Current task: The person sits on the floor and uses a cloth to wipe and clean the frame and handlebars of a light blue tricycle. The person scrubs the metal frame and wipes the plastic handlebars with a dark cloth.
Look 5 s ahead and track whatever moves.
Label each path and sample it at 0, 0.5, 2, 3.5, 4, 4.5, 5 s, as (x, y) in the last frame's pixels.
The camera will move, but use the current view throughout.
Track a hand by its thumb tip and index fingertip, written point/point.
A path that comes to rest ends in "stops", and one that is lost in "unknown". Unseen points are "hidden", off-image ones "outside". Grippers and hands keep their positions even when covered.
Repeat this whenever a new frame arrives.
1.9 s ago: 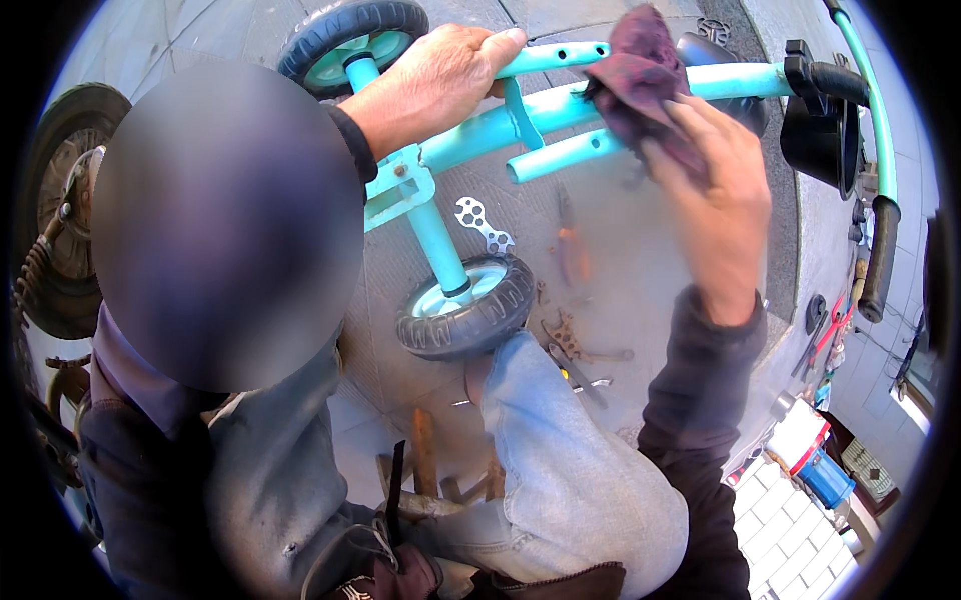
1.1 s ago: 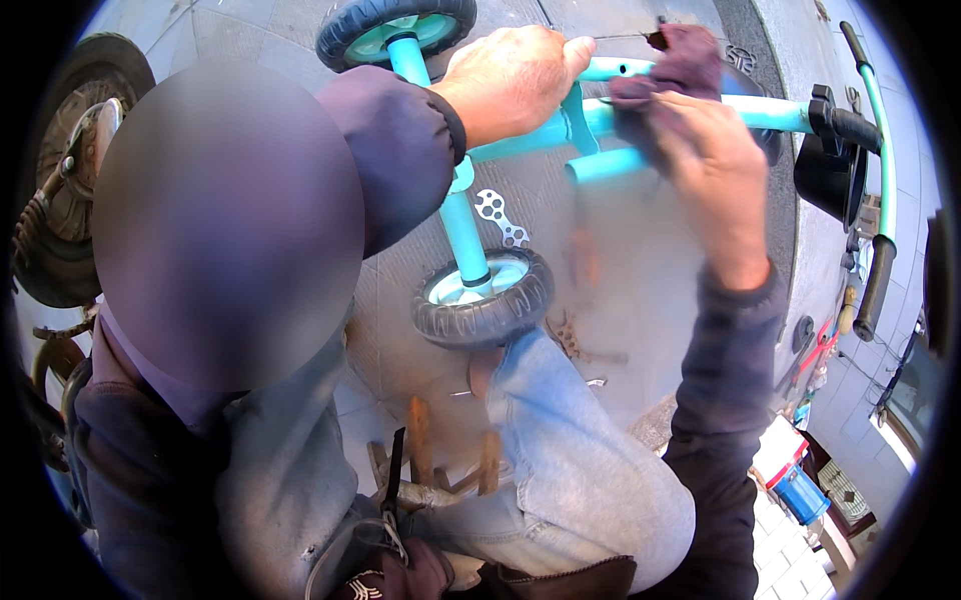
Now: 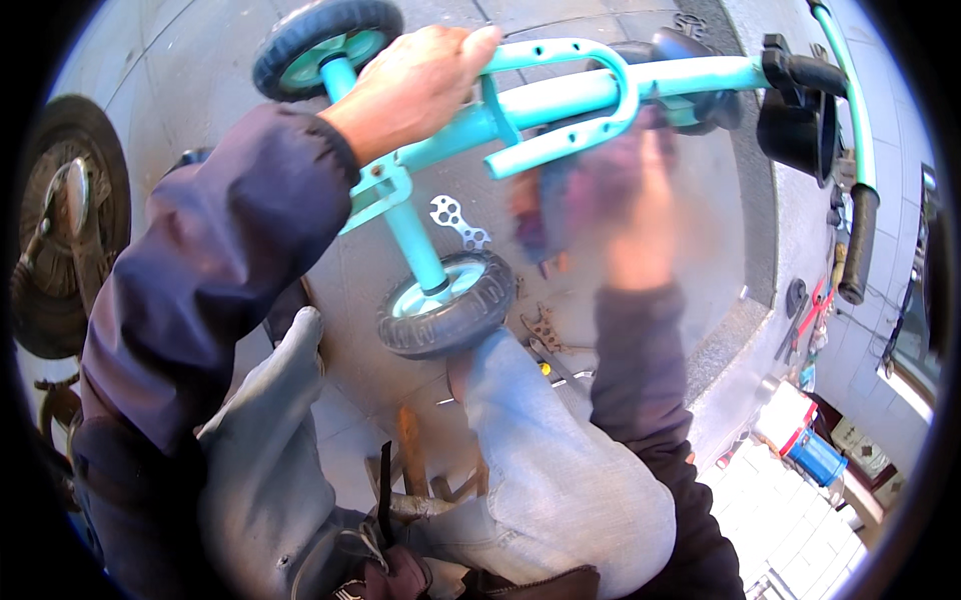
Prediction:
dark maroon cloth: (593, 187) (671, 148) (690, 84) (598, 139) (668, 139) (669, 167) (659, 202)
left hand: (495, 41)/(467, 71) (489, 39)/(458, 84) (475, 31)/(450, 88) (480, 33)/(452, 90) (481, 31)/(452, 87) (480, 38)/(454, 82) (483, 40)/(458, 73)
right hand: (636, 138)/(621, 129) (677, 159)/(687, 138) (710, 66)/(716, 55) (646, 104)/(628, 92) (723, 134)/(730, 125) (721, 168)/(724, 158) (708, 239)/(709, 233)

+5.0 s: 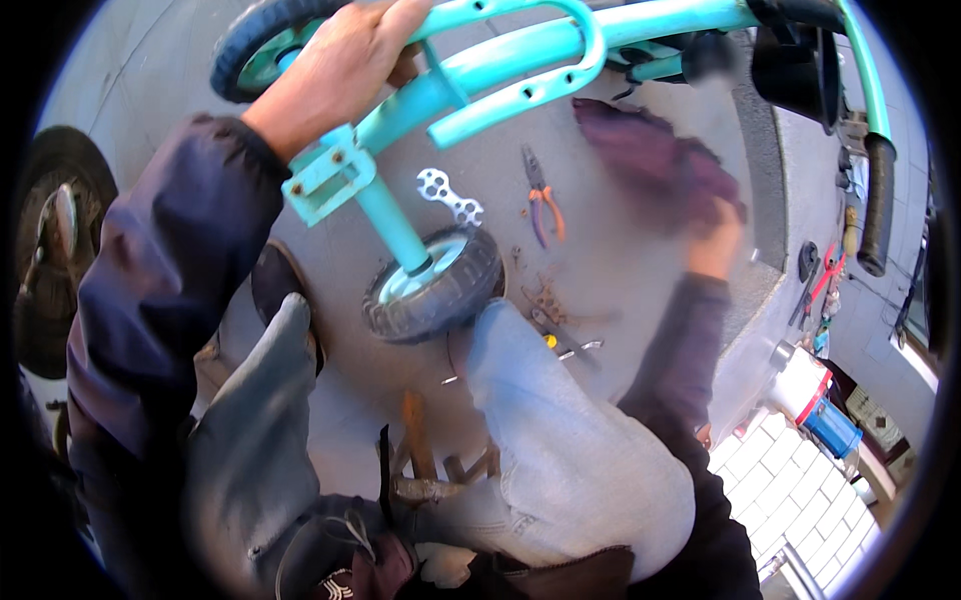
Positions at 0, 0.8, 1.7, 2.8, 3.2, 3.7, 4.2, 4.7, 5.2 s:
light blue tricycle: (508, 60) (506, 58) (508, 56) (526, 59) stops
dark maroon cloth: (658, 162) (437, 291) (397, 199) (396, 215) (402, 232) (411, 235) (418, 237) (464, 187) (401, 234)
left hand: (432, 3)/(417, 43) outside/(420, 56) (292, 38)/(284, 53) (300, 146)/(295, 169) (304, 150)/(300, 172) (303, 151)/(293, 173) (305, 150)/(296, 170) (301, 148)/(298, 170) (320, 267)/(327, 257)
right hand: (713, 200)/(713, 194) (486, 291)/(491, 241) (389, 220)/(403, 202) (362, 180)/(357, 162) (402, 249)/(406, 232) (407, 265)/(408, 235) (425, 260)/(439, 240) (493, 185)/(484, 163) (401, 236)/(412, 234)

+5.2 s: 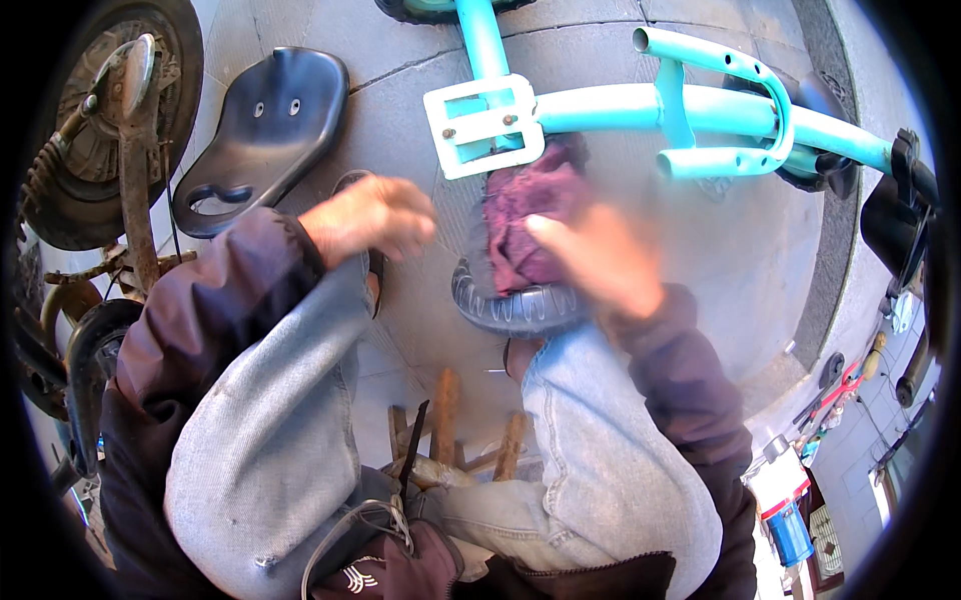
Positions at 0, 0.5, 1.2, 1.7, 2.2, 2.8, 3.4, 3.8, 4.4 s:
light blue tricycle: (718, 111) (718, 111) (718, 111) (712, 108) (711, 110) (713, 110) (708, 105) (703, 104) (650, 76)
dark maroon cloth: (529, 217) (498, 210) (506, 236) (439, 41) (436, 44) (483, 50) (417, 38) (523, 51) (583, 22)
left hand: (429, 219)/(432, 210) (459, 213)/(470, 214) (477, 236)/(492, 230) (436, 24)/(454, 26) (431, 8)/(459, 17) (487, 35)/(493, 44) (462, 39)/(454, 35) (501, 52)/(516, 25) outside/(615, 11)
right hand: (533, 220)/(535, 221) (489, 278)/(493, 235) (578, 210)/(572, 215) (579, 213)/(573, 214) (577, 213)/(572, 212) (557, 215)/(556, 216) (559, 211)/(558, 214) (556, 213)/(554, 215) (558, 199)/(553, 200)

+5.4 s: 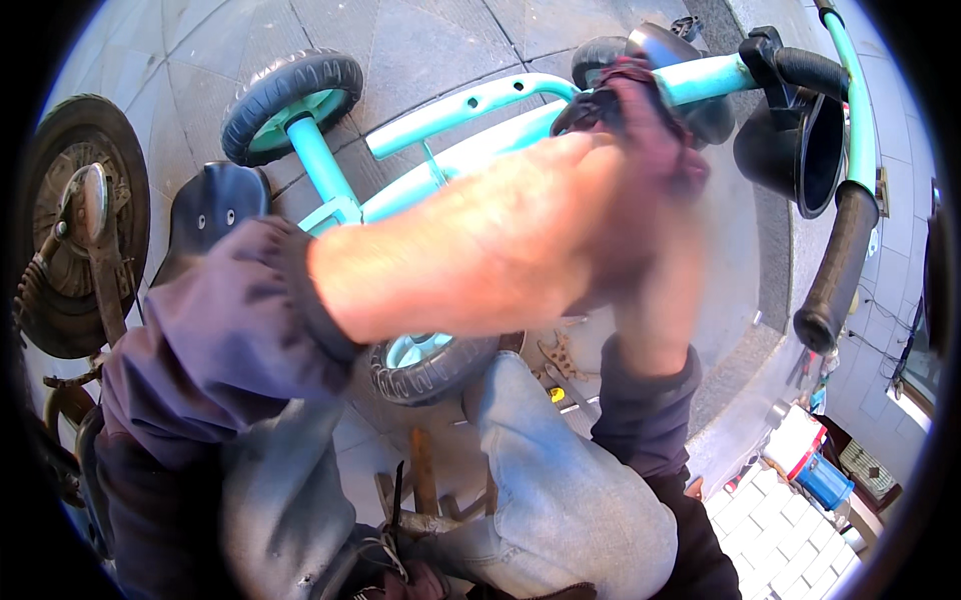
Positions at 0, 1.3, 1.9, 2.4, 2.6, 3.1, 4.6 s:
light blue tricycle: (503, 145) (545, 132) (548, 129) (560, 139) (561, 134) (548, 128) (594, 147)
dark maroon cloth: (638, 120) (668, 80) (655, 65) (609, 84) (626, 156) (553, 215) (579, 239)
left hand: (562, 226)/(620, 166) (503, 146)/(516, 69) (503, 147)/(517, 67) (516, 155)/(531, 75) (516, 154)/(532, 77) (515, 141)/(518, 70) (562, 137)/(585, 78)
right hand: (661, 188)/(653, 151) (670, 126)/(690, 72) (652, 82)/(673, 54) (616, 115)/(617, 80) (624, 171)/(636, 142) (585, 156)/(555, 148) (605, 224)/(594, 213)

